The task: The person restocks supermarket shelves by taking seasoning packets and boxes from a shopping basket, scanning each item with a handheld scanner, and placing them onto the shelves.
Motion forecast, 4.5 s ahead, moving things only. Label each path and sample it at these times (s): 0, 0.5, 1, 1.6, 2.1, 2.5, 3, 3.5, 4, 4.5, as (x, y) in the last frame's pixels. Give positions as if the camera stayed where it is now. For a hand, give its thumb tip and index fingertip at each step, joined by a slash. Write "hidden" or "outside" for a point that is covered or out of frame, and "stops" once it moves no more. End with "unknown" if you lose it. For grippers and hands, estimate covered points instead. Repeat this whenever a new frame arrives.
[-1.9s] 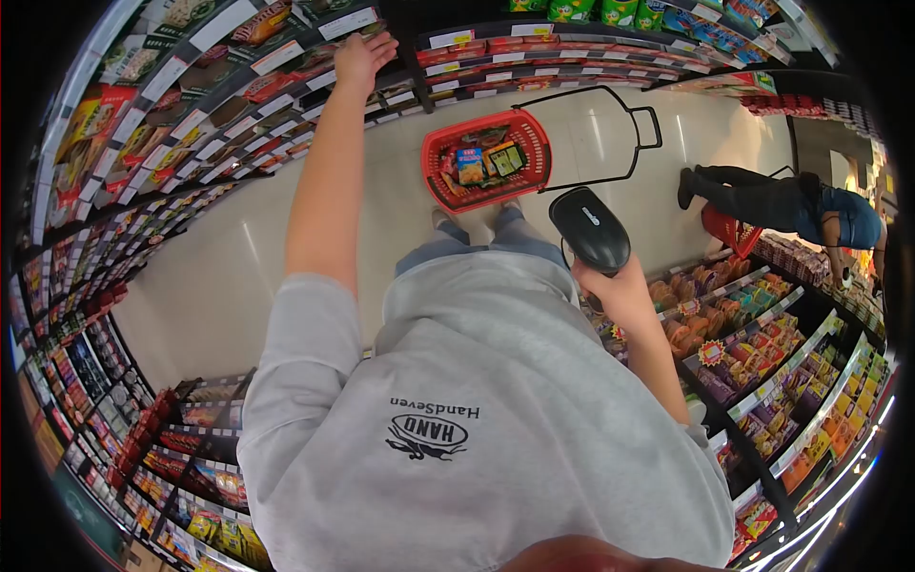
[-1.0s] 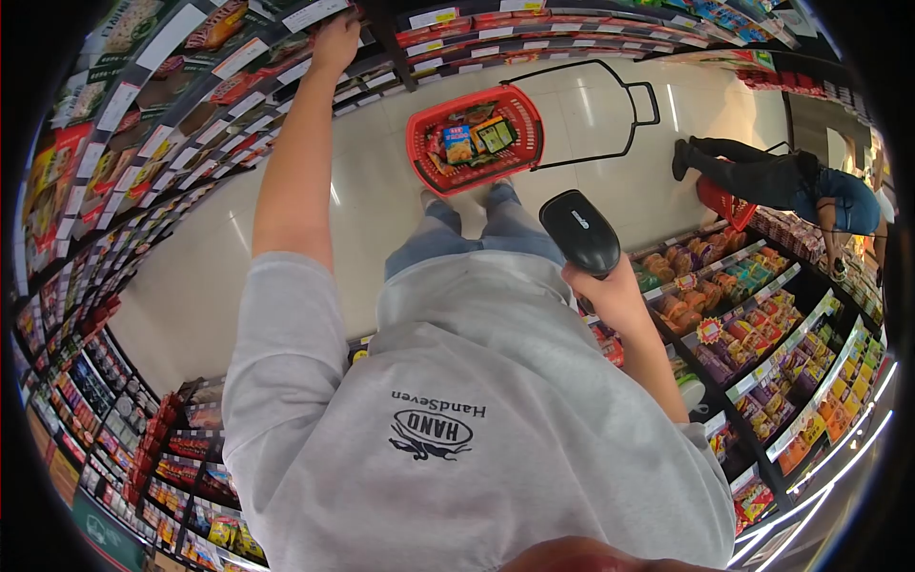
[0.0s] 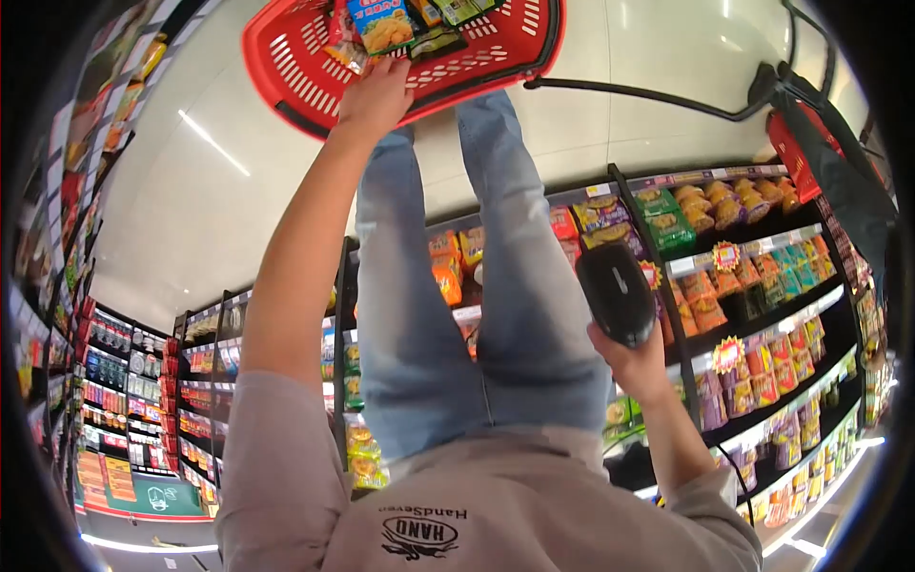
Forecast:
black handheld barcode scanner: (616, 293) (609, 231) (672, 320) hidden hidden hidden hidden outside stops
green and orange seasoning packet: (435, 43) (444, 36) (384, 79) outside outside outside outside outside outside outside
left hand: (400, 80)/(399, 63) (429, 46)/(422, 40) (329, 70)/(344, 60) outside unknown
right hand: (590, 331)/(599, 304) (584, 275)/(594, 228) (625, 353)/(635, 325) unknown

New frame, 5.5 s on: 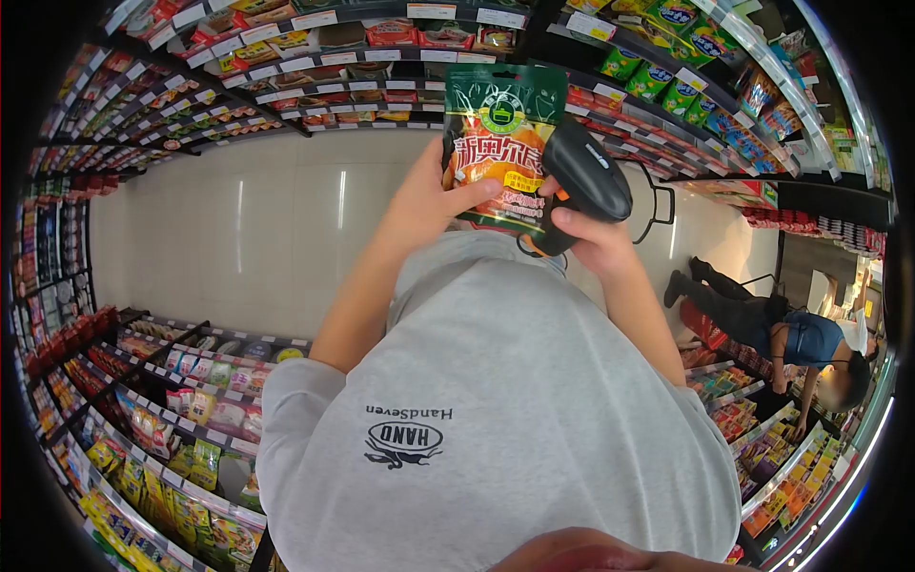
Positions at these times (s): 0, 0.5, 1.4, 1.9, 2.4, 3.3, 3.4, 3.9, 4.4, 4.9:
black handheld barcode scanner: (585, 174) (653, 184) (650, 184) (637, 188) (654, 210) (627, 238) (625, 240) (616, 249) (611, 277) (594, 288)
green and orange seasoning packet: (502, 147) (479, 82) hidden hidden hidden hidden hidden hidden hidden hidden
left hand: (495, 183)/(475, 135) (437, 95)/(431, 82) outside outside outside unknown
right hand: (561, 217)/(553, 170) (636, 207)/(623, 179) (635, 216)/(620, 193) (621, 226)/(606, 203) (635, 244)/(620, 220) unknown

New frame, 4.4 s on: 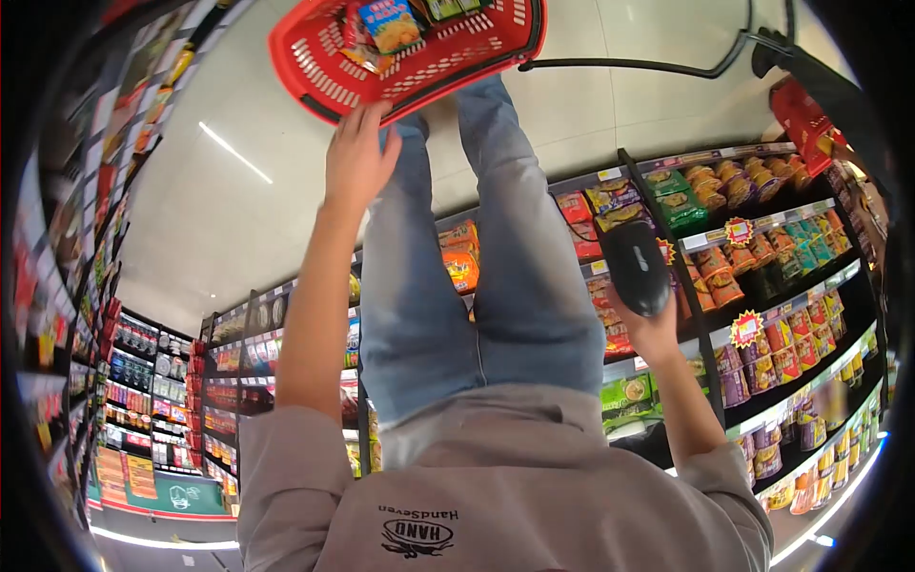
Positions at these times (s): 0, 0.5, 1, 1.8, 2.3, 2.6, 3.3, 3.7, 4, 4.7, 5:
black handheld barcode scanner: (636, 267) (620, 193) (636, 234) hidden outside outside outside outside outside outside outside
green and white seasoning packet: (452, 6) (439, 4) (422, 3) outside outside (206, 550) outside outside outside (170, 480) (170, 379)
left hand: (392, 128)/(386, 108) (447, 7)/outside (423, 19)/(422, 11) outside outside/(249, 569) (237, 555)/(219, 539) outside outside outside (180, 489)/(165, 464) (196, 397)/(188, 385)
right hand: (608, 295)/(616, 273) (594, 209)/(600, 197) (604, 245)/(608, 236) unknown

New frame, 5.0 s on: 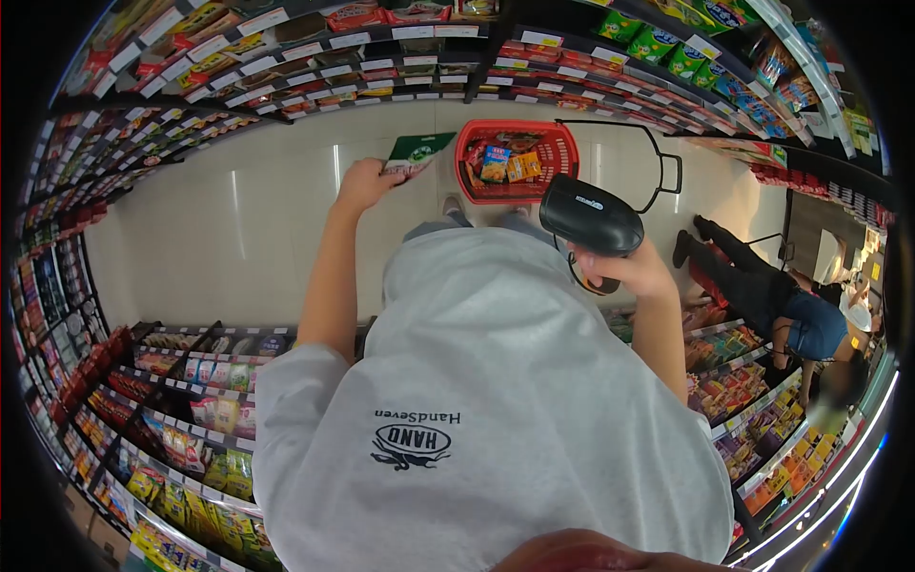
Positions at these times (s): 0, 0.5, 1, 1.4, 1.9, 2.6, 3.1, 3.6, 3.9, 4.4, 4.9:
black handheld barcode scanner: (590, 217) (594, 203) (584, 201) (587, 205) (603, 217) (594, 242) (583, 236) (579, 234) (596, 234) (706, 222) (857, 327)
green and white seasoning packet: (417, 153) (424, 56) (420, 12) hidden hidden hidden hidden hidden hidden hidden hidden
yellow dumpling seasoning packet: (523, 167) (523, 167) (523, 167) (523, 167) (523, 167) hidden hidden hidden (522, 160) (548, 152) (518, 195)
left hand: (397, 183)/(387, 179) (394, 64)/(410, 47) (402, 18)/(412, 8) (413, 9)/(396, 18) (454, 43)/(408, 31) (479, 71)/(465, 43) (522, 187)/(523, 183) (520, 173)/(521, 162) (532, 168)/(525, 164) (575, 166)/(569, 157) (548, 248)/(544, 227)
right hand: (584, 262)/(574, 234) (584, 245)/(577, 213) (576, 235)/(570, 211) (579, 237)/(575, 211) (598, 244)/(592, 225) (594, 251)/(586, 251) (583, 239)/(574, 242) (585, 232)/(572, 235) (598, 235)/(585, 236) (699, 247)/(694, 219) (838, 339)/(841, 303)

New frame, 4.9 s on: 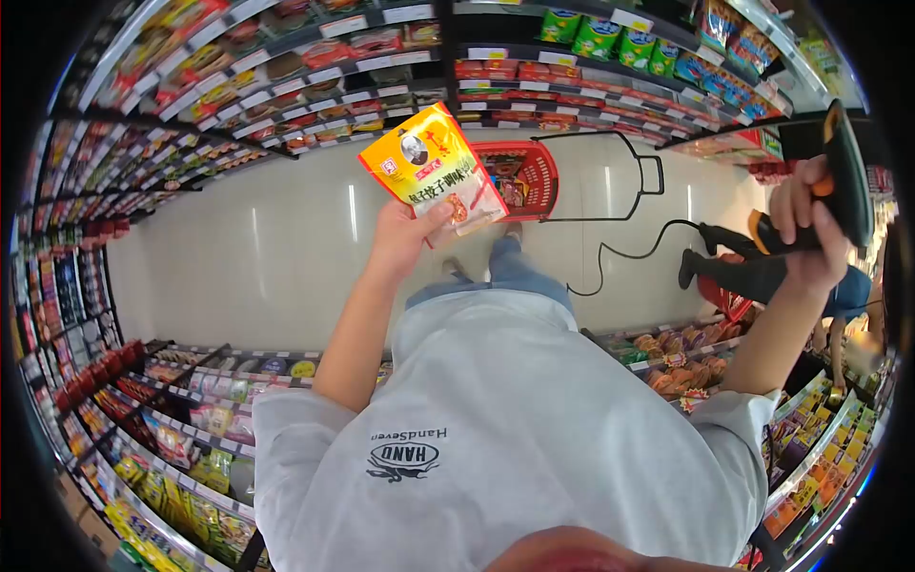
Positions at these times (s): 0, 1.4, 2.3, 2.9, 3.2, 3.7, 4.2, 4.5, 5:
black handheld barcode scanner: (841, 183) (490, 337) (478, 249) (408, 122) (300, 172) (200, 261) (211, 241) (237, 211) (250, 175)
yellow dumpling seasoning packet: (433, 173) (289, 257) (265, 229) (238, 192) (199, 239) (136, 271) (140, 269) (186, 233) (216, 196)
left hand: (446, 206)/(446, 191) (325, 282)/(328, 263) (297, 258)/(293, 244) (276, 215)/(269, 198) (217, 235)/(216, 233) (156, 241)/(166, 251) (161, 241)/(175, 249) (204, 232)/(219, 225) (218, 210)/(226, 209)
right hand: (821, 212)/(805, 165) (469, 368)/(470, 341) (459, 291)/(462, 267) (402, 162)/(400, 142) (293, 214)/(298, 192) (201, 288)/(203, 260) (215, 266)/(217, 247) (238, 241)/(242, 220) (243, 205)/(253, 194)

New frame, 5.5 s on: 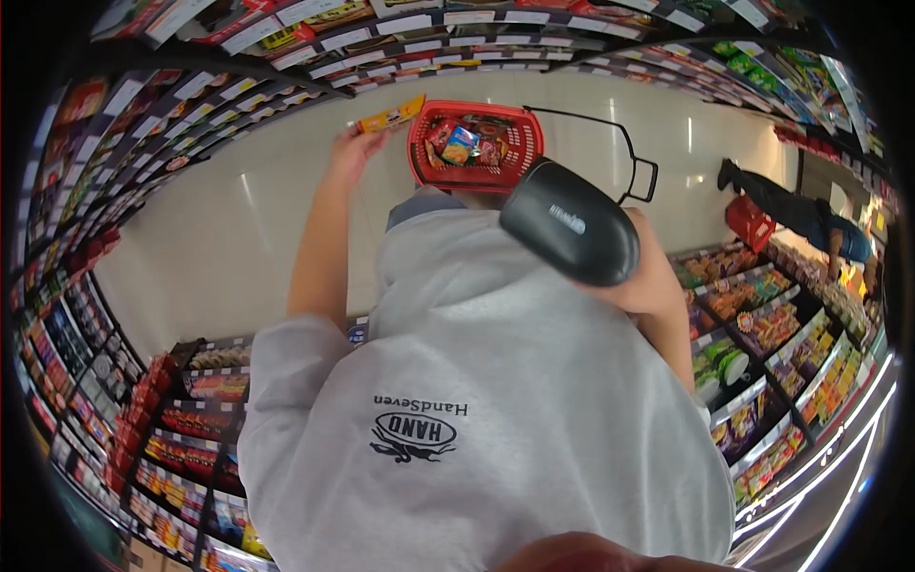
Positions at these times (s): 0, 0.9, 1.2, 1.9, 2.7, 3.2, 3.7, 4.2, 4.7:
black handheld barcode scanner: (569, 223) (463, 222) (468, 206) (489, 222) (552, 210) (571, 217) (534, 226) (536, 221) (547, 211)
left hand: (377, 131)/(377, 121) (361, 44)/(358, 39) (366, 44)/(371, 46) (371, 43)/(365, 40) (403, 59)/(379, 45) (426, 177)/(416, 166) (440, 186)/(434, 178) (473, 168)/(469, 166) (487, 173)/(485, 170)
right hand: (569, 263)/(571, 221) (467, 239)/(470, 201) (469, 231)/(478, 195) (483, 251)/(484, 210) (556, 229)/(546, 207) (575, 231)/(570, 219) (542, 236)/(533, 223) (540, 229)/(533, 217) (549, 220)/(543, 208)

